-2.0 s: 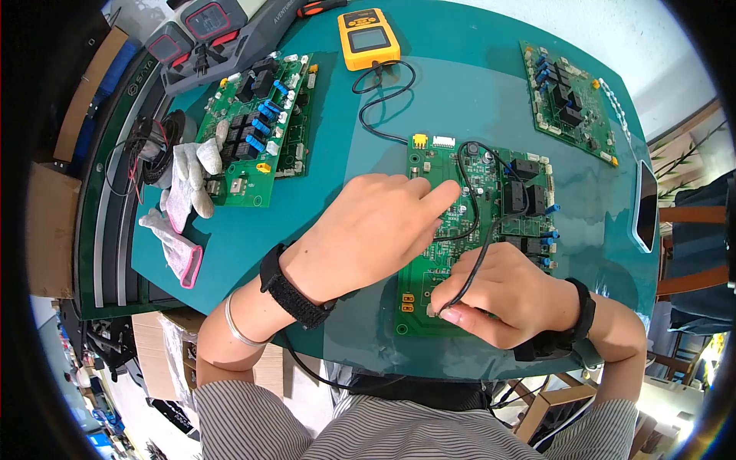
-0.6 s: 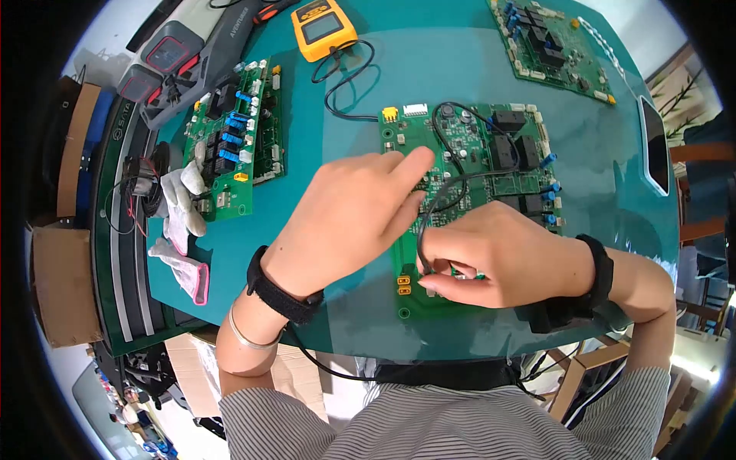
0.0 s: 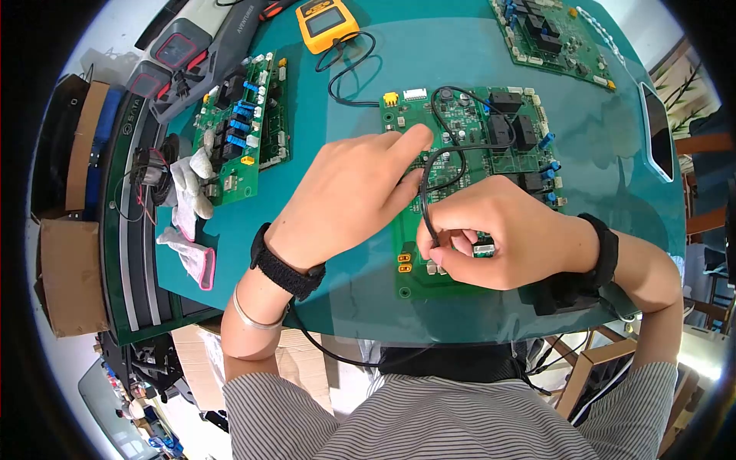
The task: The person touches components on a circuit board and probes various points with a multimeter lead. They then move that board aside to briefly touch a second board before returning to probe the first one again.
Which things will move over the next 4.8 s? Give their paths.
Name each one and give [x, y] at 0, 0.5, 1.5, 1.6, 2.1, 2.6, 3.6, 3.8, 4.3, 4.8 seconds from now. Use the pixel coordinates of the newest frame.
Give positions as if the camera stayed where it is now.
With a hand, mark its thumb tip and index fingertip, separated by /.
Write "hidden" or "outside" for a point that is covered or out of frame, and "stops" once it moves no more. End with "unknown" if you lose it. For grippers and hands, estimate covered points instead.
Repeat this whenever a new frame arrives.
black probe lead cable: [471, 147] [473, 147] [478, 152] [479, 151] [482, 148] [485, 147] [487, 151] [488, 153] [500, 151] [494, 152]
right hand: [438, 264]/[444, 251] [436, 262]/[447, 254] [431, 271]/[441, 259] [432, 272]/[444, 257] [433, 272]/[445, 252] [431, 270]/[443, 254] [432, 275]/[440, 262] [436, 280]/[440, 257] [439, 279]/[439, 257] [457, 274]/[462, 252]

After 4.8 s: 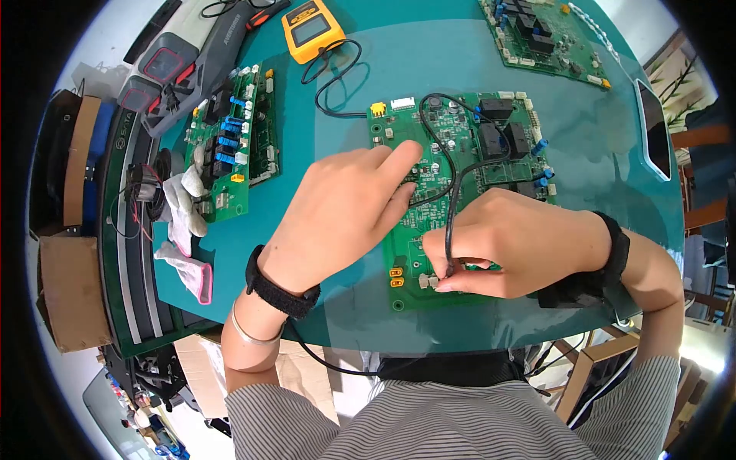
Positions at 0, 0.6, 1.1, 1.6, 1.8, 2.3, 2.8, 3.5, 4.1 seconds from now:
black probe lead cable: [483, 163] [470, 156] [461, 144] [465, 133] [467, 134] [467, 135] [485, 158] [461, 115] [497, 54]
right hand: [447, 289]/[452, 267] [445, 284]/[456, 263] [446, 276]/[460, 267] [455, 276]/[471, 269] [459, 274]/[459, 272] [456, 282]/[454, 269] [446, 283]/[446, 262] [467, 252]/[465, 246] [671, 47]/[664, 45]

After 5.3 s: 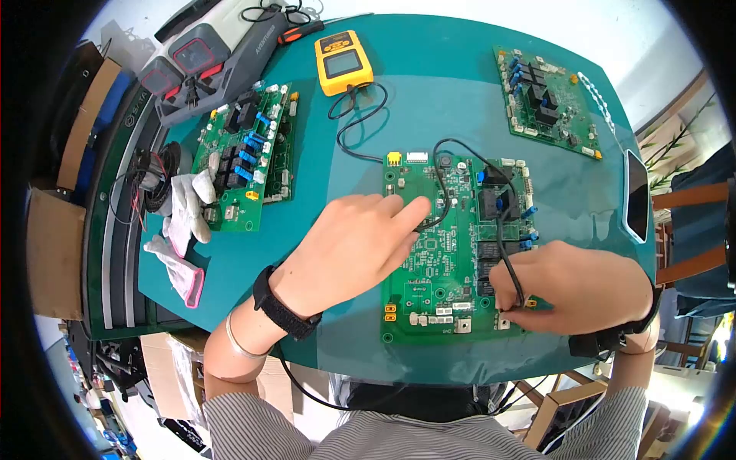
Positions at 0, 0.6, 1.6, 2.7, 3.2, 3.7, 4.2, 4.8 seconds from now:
black probe lead cable: [489, 164] [486, 160] [478, 166] [481, 165] [482, 178] [493, 183] stops
left hand: [407, 238]/[415, 212] [406, 238]/[407, 215] [405, 238]/[407, 215] [403, 242]/[410, 213] [422, 257]/[426, 242] [421, 263]/[426, 247] stops
right hand: [512, 319]/[514, 303] [518, 322]/[508, 307] [492, 321]/[480, 309] [479, 316]/[469, 302] [484, 318]/[482, 309] [497, 319]/[493, 306] [495, 311]/[498, 296] [495, 315]/[489, 300]

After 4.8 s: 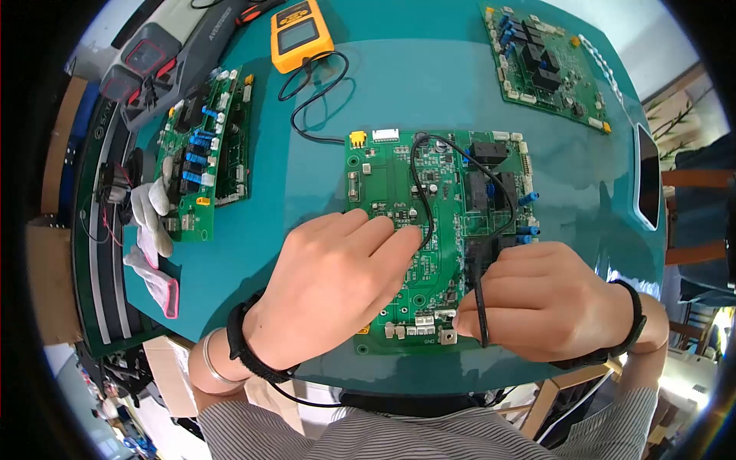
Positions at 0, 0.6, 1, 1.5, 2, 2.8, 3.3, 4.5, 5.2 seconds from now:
black probe lead cable: [478, 164] [485, 172] [486, 173] [487, 171] [487, 168] [485, 164] [492, 169] [457, 172] [456, 167]
left hand: [393, 267]/[403, 246] [394, 264]/[404, 243] [396, 266]/[406, 243] [396, 268]/[408, 240] [395, 268]/[407, 240] [398, 269]/[408, 243] [399, 267]/[409, 241] [407, 252]/[403, 245] [393, 240]/[399, 232]
right hand: [484, 333]/[476, 320] [479, 339]/[469, 331] [481, 334]/[476, 327] [488, 334]/[480, 324] [497, 324]/[493, 313] [488, 306]/[484, 298] [493, 295]/[493, 280] [539, 420]/[548, 397] [634, 408]/[653, 373]

